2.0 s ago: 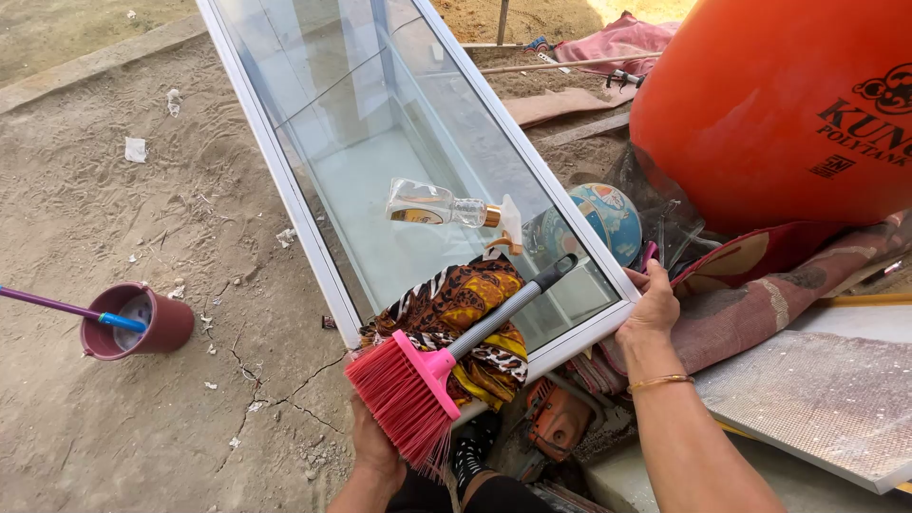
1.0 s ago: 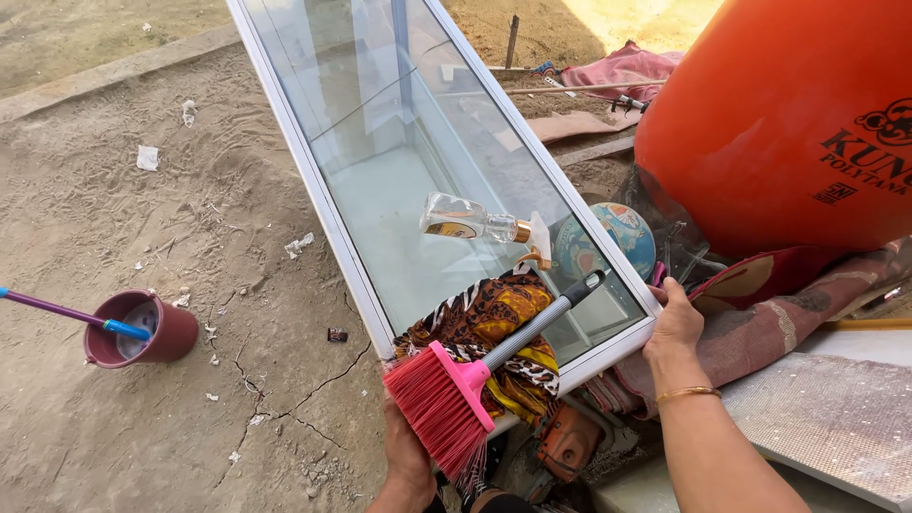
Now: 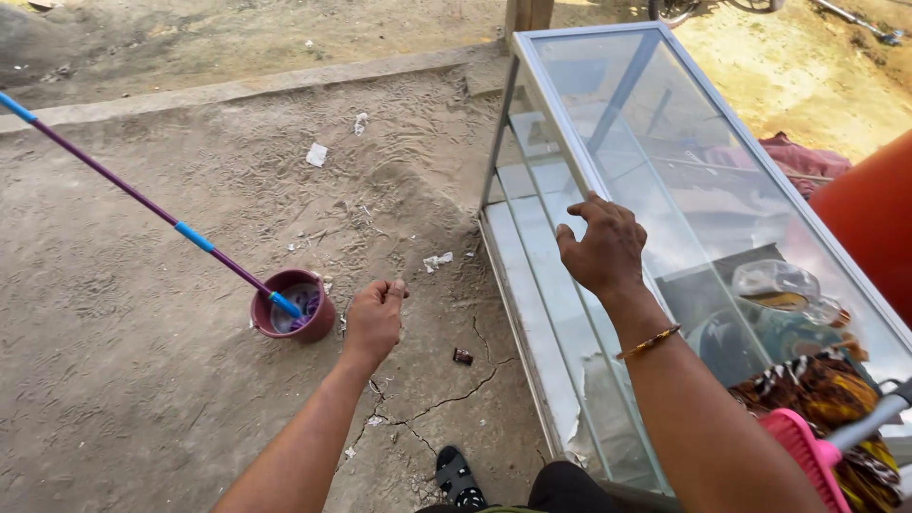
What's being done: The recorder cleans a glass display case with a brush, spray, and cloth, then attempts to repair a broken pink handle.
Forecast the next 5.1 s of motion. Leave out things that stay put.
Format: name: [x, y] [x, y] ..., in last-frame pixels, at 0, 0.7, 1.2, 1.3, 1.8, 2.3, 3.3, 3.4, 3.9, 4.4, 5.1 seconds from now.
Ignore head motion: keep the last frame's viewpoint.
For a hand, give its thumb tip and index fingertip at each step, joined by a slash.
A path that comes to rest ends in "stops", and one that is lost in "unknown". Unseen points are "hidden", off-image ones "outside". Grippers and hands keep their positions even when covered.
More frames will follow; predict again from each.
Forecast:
left hand: [403, 286]/[402, 297] [393, 145]/[390, 150] [447, 28]/[446, 34] [458, 7]/[458, 13] outside outside [791, 39]/[786, 51] [811, 41]/[807, 54] [865, 73]/[863, 86] [886, 193]/[876, 202] [804, 327]/[799, 327]
right hand: [563, 232]/[571, 213] [500, 104]/[510, 93] [521, 18]/[531, 10] [530, 7]/[540, 3] outside outside [799, 34]/[806, 52] [807, 44]/[812, 61] [844, 104]/[837, 129] [767, 234]/[738, 253] [694, 321]/[692, 327]

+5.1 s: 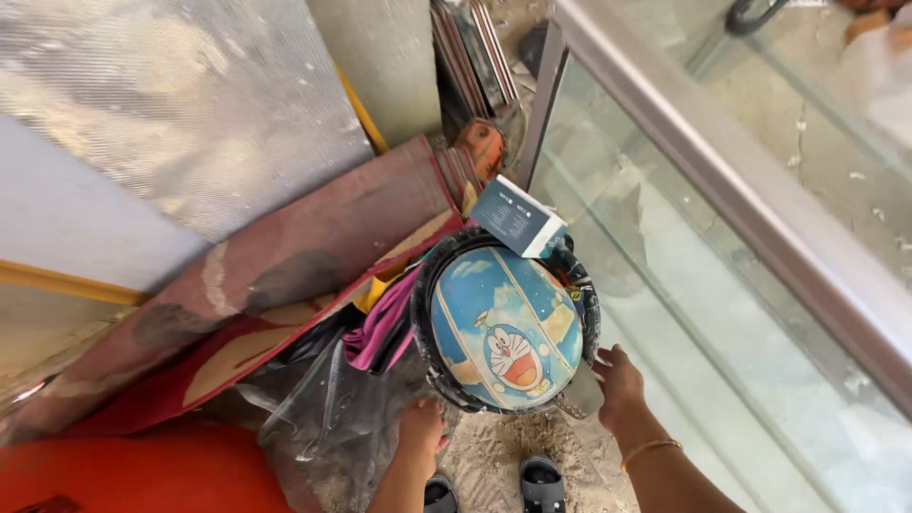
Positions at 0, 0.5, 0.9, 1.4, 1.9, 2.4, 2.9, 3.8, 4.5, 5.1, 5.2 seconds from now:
white and blue bucket holding a cartoon helmet and small box: [506, 325] [496, 314] [492, 317] [487, 326] [547, 395] stops
left hand: [437, 405]/[441, 406] [435, 355]/[446, 358] [430, 341]/[442, 336] [409, 344]/[424, 340] [482, 455]/[479, 480] [823, 383]/[717, 340] outside/[762, 230] [334, 110]/[469, 112] [276, 181]/[434, 197] [366, 69]/[403, 93] outside/[462, 76]
right hand: [617, 348]/[597, 350] [575, 334]/[557, 331] [554, 345]/[536, 341] [543, 352]/[525, 350] [613, 401]/[592, 408] outside/[896, 488] [908, 258]/[721, 312] unknown

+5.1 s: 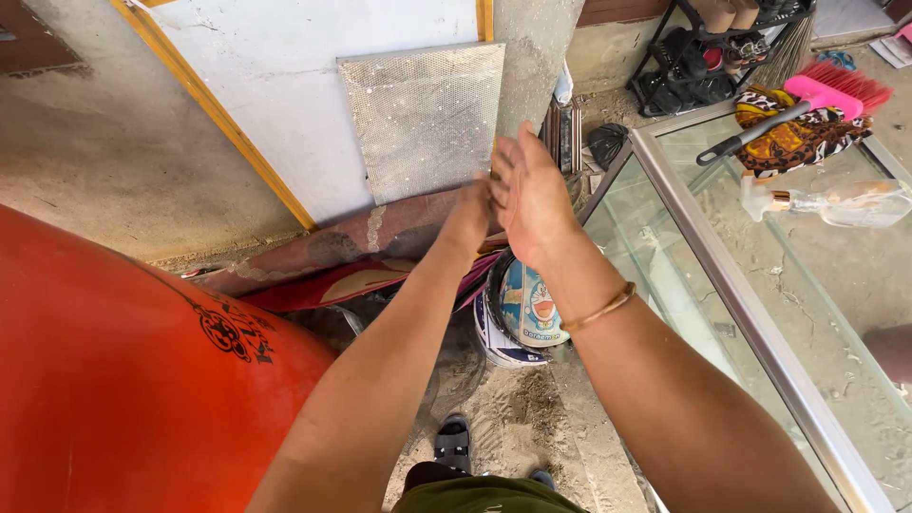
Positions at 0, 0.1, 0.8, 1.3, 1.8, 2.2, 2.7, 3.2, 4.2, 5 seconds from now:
left hand: [479, 169]/[482, 169] [475, 159]/[500, 171] [592, 236]/[579, 230] [768, 446]/[742, 395] outside outside outside outside outside outside
right hand: [527, 133]/[490, 148] [512, 142]/[495, 132] [685, 260]/[675, 258] [902, 499]/[864, 471] outside outside outside outside outside outside

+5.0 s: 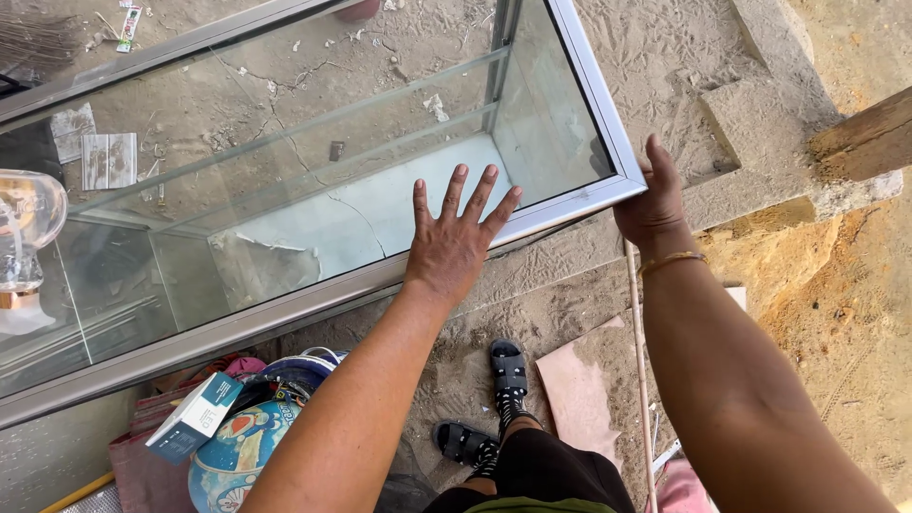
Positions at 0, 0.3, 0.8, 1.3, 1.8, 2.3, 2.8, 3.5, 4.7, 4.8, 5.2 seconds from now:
left hand: [464, 236]/[518, 187] [461, 232]/[518, 183] [458, 228]/[512, 181] [451, 223]/[511, 173] [463, 232]/[518, 179] [457, 226]/[514, 171] [461, 251]/[457, 186] [429, 281]/[411, 231] [530, 86]/[512, 46] [528, 112]/[504, 67] [474, 56]/[432, 22]
right hand: [655, 137]/[600, 144] [640, 153]/[611, 144] [634, 158]/[621, 156] [631, 152]/[613, 152] [639, 154]/[622, 146] [640, 147]/[618, 139] [603, 137]/[629, 118] [619, 150]/[634, 151] [577, 105]/[578, 68] [592, 80]/[594, 40] [485, 3]/outside

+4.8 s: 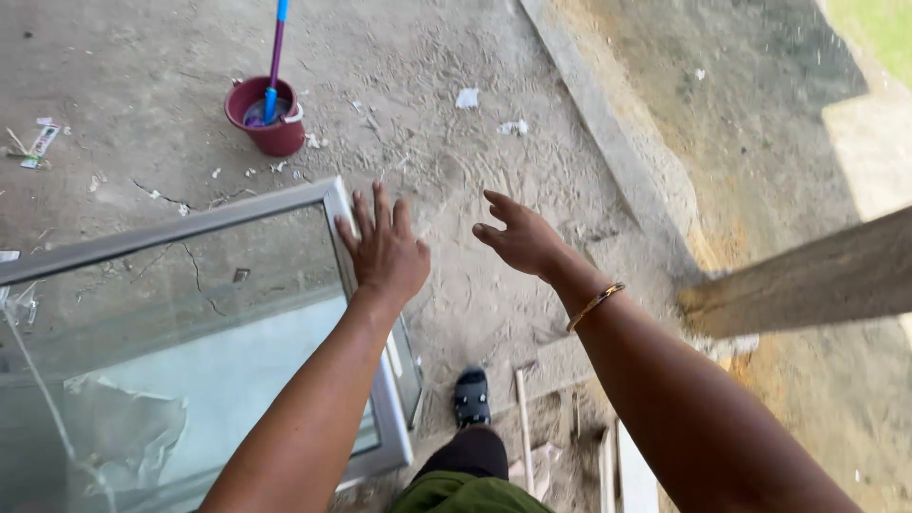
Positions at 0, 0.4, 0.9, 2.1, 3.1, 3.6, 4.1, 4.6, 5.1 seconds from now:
left hand: [418, 242]/[400, 199] [376, 183]/[339, 148] [257, 311]/[211, 269] [68, 327]/[90, 342] [3, 138]/[1, 159] outside outside outside outside
right hand: [474, 229]/[487, 191] [378, 150]/[378, 117] [234, 206]/[208, 169] [69, 284]/[72, 263] outside outside outside outside outside

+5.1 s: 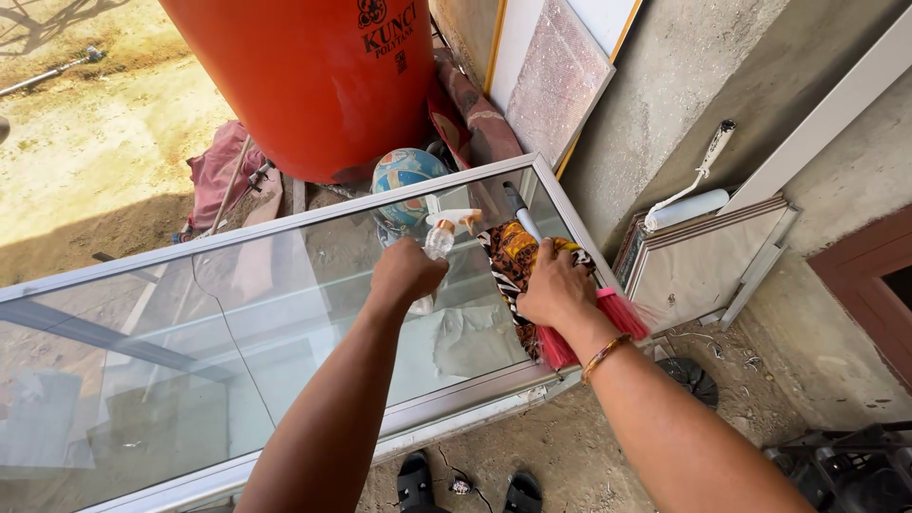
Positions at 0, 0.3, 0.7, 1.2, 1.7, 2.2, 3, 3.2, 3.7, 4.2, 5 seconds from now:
pink hand brush with grey handle: [577, 296] [464, 344] [408, 342] [408, 342] [414, 358] [447, 343] [382, 356] stops
orange and brown patterned cloth: [520, 271] [377, 306] [276, 332] [276, 332] [322, 342] [389, 295] [315, 370] stops
clear spray bottle: [436, 245] [376, 190] [414, 202] [488, 245] [256, 268] [269, 255] [357, 233] [452, 248] [628, 282] [453, 258] [150, 334]
left hand: [439, 265]/[417, 259] [384, 214]/[363, 205] [411, 235]/[393, 206] [455, 263]/[426, 224] [298, 287]/[284, 267] [286, 278]/[255, 242] [361, 263]/[336, 222] [435, 285]/[418, 226] [268, 298]/[248, 286] [266, 324]/[249, 311] [177, 356]/[131, 345]
right hand: [521, 297]/[551, 237] [407, 339]/[429, 268] [436, 251]/[437, 239] [469, 228]/[477, 206] [348, 356]/[376, 279] [423, 307]/[439, 269] [346, 267]/[382, 214] [430, 251]/[444, 230] [604, 270]/[624, 276] [412, 257]/[438, 260] [260, 308]/[275, 279]

